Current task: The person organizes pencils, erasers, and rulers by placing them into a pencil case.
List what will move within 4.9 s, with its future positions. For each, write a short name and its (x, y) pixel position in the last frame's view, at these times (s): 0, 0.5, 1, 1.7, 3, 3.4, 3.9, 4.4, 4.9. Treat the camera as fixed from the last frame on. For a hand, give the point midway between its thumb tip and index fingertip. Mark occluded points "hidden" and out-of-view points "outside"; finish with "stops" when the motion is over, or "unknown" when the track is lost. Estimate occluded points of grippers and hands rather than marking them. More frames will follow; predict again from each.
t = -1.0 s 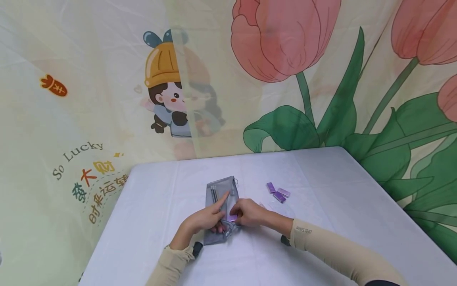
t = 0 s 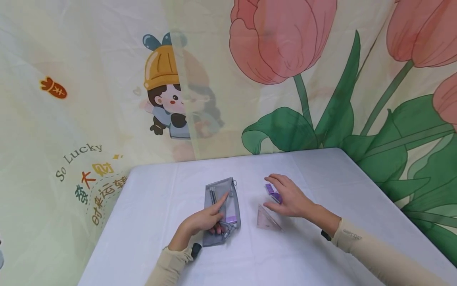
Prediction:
light purple eraser: (282, 193) (282, 193) (282, 193) (282, 193) (282, 192) (283, 192) (279, 185) (252, 191) (232, 204)
right hand: (263, 193) (277, 194) (285, 194) (285, 197) (281, 195) (282, 194) (278, 188) (251, 195) (232, 206)

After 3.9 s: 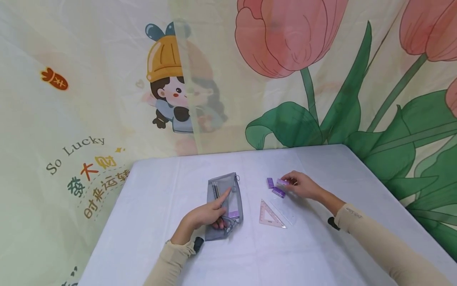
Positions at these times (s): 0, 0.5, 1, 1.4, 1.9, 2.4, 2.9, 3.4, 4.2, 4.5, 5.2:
light purple eraser: (283, 182) (255, 188) (235, 200) (233, 206) stops
right hand: (281, 185) (254, 191) (235, 202) (232, 208) (230, 207) (236, 196) (252, 193) (264, 192) (275, 187) (274, 190) (275, 193)

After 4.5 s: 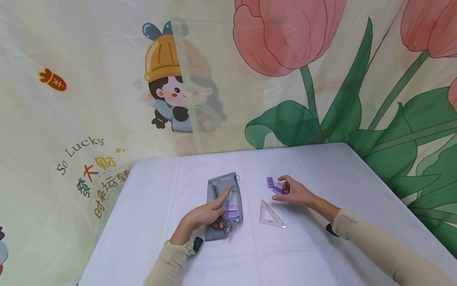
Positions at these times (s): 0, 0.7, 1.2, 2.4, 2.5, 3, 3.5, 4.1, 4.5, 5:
dark purple eraser: (278, 191) (278, 192) (261, 183) (233, 198) (233, 198) (232, 202) stops
right hand: (274, 189) (275, 193) (258, 187) (228, 201) (227, 201) (229, 199) (241, 196) (254, 193) (263, 191) (273, 186)

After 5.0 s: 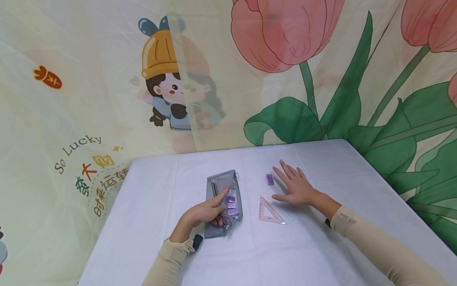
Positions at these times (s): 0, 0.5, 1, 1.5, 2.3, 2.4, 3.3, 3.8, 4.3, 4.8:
dark purple eraser: (270, 180) (270, 180) (270, 180) (269, 182) (244, 186) (240, 188) (231, 188) (230, 191) stops
right hand: (272, 183) (273, 182) (268, 180) (266, 183) (240, 188) (236, 190) (226, 193) (226, 193) (239, 181) (256, 183)

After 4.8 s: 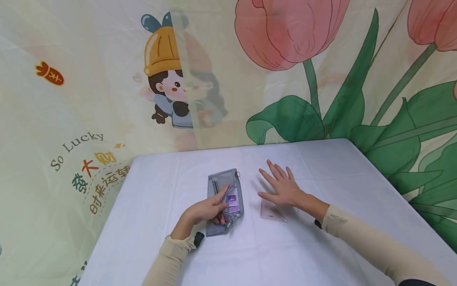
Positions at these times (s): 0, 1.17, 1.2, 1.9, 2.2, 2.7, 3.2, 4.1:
clear plastic protractor: (286, 206) (286, 206) (286, 206) (286, 205) (287, 206) (290, 200) (263, 199) (232, 199)
right hand: (258, 182) (281, 187) (281, 188) (282, 201) (283, 202) (282, 195) (262, 185) (233, 191)

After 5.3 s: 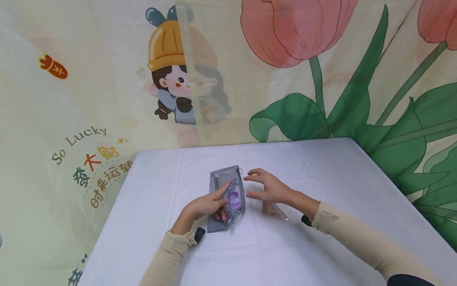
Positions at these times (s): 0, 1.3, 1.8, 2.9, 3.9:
pink triangle ruler: (271, 210) (271, 210) (271, 210) (262, 203) (236, 201)
right hand: (243, 188) (277, 193) (266, 199) (261, 206) (237, 196)

